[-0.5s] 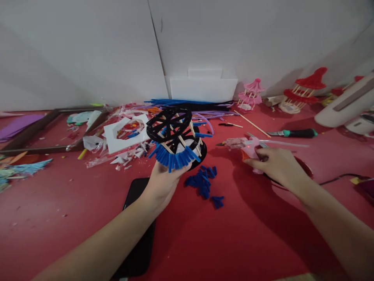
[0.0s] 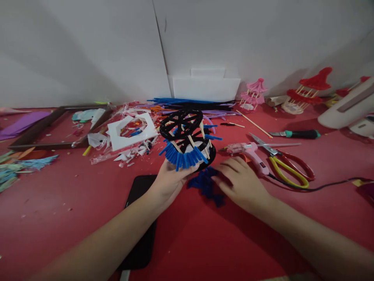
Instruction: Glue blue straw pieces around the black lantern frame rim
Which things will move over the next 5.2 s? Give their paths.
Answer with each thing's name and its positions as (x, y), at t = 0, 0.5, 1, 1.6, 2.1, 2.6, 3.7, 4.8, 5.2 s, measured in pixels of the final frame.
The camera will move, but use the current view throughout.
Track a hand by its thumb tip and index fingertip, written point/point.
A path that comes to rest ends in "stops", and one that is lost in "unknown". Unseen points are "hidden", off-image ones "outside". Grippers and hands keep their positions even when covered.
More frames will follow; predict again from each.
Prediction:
black lantern frame with blue fringe: (185, 138) (189, 141) (202, 148) (206, 149) (207, 150) (183, 138) (208, 150) stops
left hand: (203, 164)/(191, 153) (206, 170)/(191, 155) (214, 177)/(199, 155) (216, 184)/(198, 154) (216, 183)/(199, 148) (203, 163)/(187, 151) (217, 182)/(199, 152) (216, 186)/(206, 160) (216, 190)/(207, 166)
right hand: (217, 174)/(216, 172) (223, 177)/(215, 177) (240, 171)/(234, 174) (236, 170)/(232, 176) (235, 170)/(231, 176) (228, 169)/(220, 168) (242, 164)/(238, 168) (240, 164)/(236, 167) (240, 170)/(239, 176)

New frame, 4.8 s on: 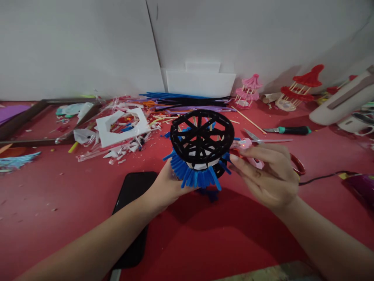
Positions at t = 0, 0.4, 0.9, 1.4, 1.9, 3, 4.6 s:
black lantern frame with blue fringe: (201, 146) (204, 147) (198, 144) (188, 136) (181, 137) hidden (174, 133)
short blue straw piece: hidden hidden hidden hidden (215, 166) (221, 174) hidden
left hand: (209, 182)/(200, 156) (210, 186)/(201, 162) (207, 178)/(198, 159) (203, 166)/(192, 153) (203, 165)/(193, 152) unknown
right hand: (233, 160)/(229, 163) (234, 166)/(232, 172) (236, 163)/(231, 167) (213, 172)/(209, 171) (223, 167)/(221, 172) (227, 176)/(226, 177) (245, 155)/(249, 148)

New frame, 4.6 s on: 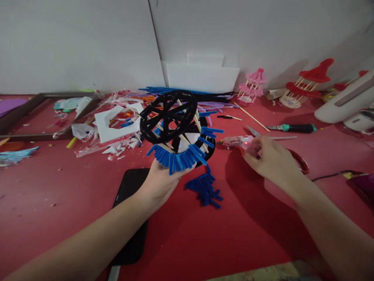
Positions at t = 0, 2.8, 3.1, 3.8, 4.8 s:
black lantern frame with blue fringe: (175, 129) (183, 133) (183, 133) (175, 130) (175, 128)
pink hot glue gun: (243, 143) (270, 170) (271, 170) (260, 162) (243, 143)
left hand: (204, 161)/(191, 137) (203, 166)/(189, 154) (203, 166)/(196, 149) (199, 163)/(179, 153) (202, 161)/(182, 140)
right hand: (247, 152)/(252, 146) (251, 167)/(248, 165) (250, 169)/(249, 168) (249, 166)/(257, 169) (214, 171)/(206, 170)

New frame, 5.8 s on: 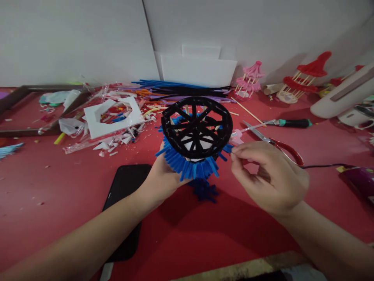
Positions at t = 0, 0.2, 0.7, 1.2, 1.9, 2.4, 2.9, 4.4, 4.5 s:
black lantern frame with blue fringe: (196, 136) (197, 136) (197, 136) (195, 136) (197, 137) (169, 124) (168, 122) (194, 135) (194, 135)
short blue straw piece: (228, 151) (227, 152) (224, 158) hidden hidden hidden hidden hidden hidden
left hand: (210, 168)/(199, 153) (212, 169)/(199, 153) (211, 172)/(199, 153) (210, 174)/(199, 169) (211, 176)/(205, 166) (193, 156)/(178, 144) (192, 154)/(175, 145) (211, 168)/(203, 151) (210, 168)/(201, 154)
right hand: (237, 154)/(234, 158) (235, 155)/(230, 157) (232, 158)/(222, 163) (233, 153)/(232, 152) (234, 161)/(232, 168) (228, 159)/(230, 160) (213, 169)/(212, 173) (228, 154)/(223, 153) (227, 153)/(225, 155)

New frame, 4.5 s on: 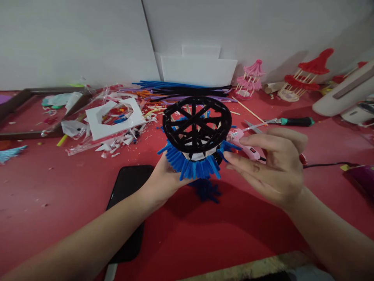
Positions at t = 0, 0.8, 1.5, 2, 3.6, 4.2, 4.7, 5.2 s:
black lantern frame with blue fringe: (196, 135) (199, 137) (200, 137) (200, 137) (186, 138) (188, 138) (192, 140) (194, 140)
left hand: (213, 168)/(203, 154) (211, 171)/(204, 154) (211, 173)/(202, 150) (211, 176)/(202, 156) (207, 165)/(194, 152) (208, 168)/(200, 155) (210, 174)/(196, 145) (208, 175)/(200, 160)
right hand: (229, 153)/(227, 154) (231, 154)/(226, 160) (230, 154)/(227, 162) (253, 161)/(230, 155) (230, 162)/(224, 168) (229, 169)/(223, 168) (228, 166)/(229, 179) (228, 166)/(225, 177)

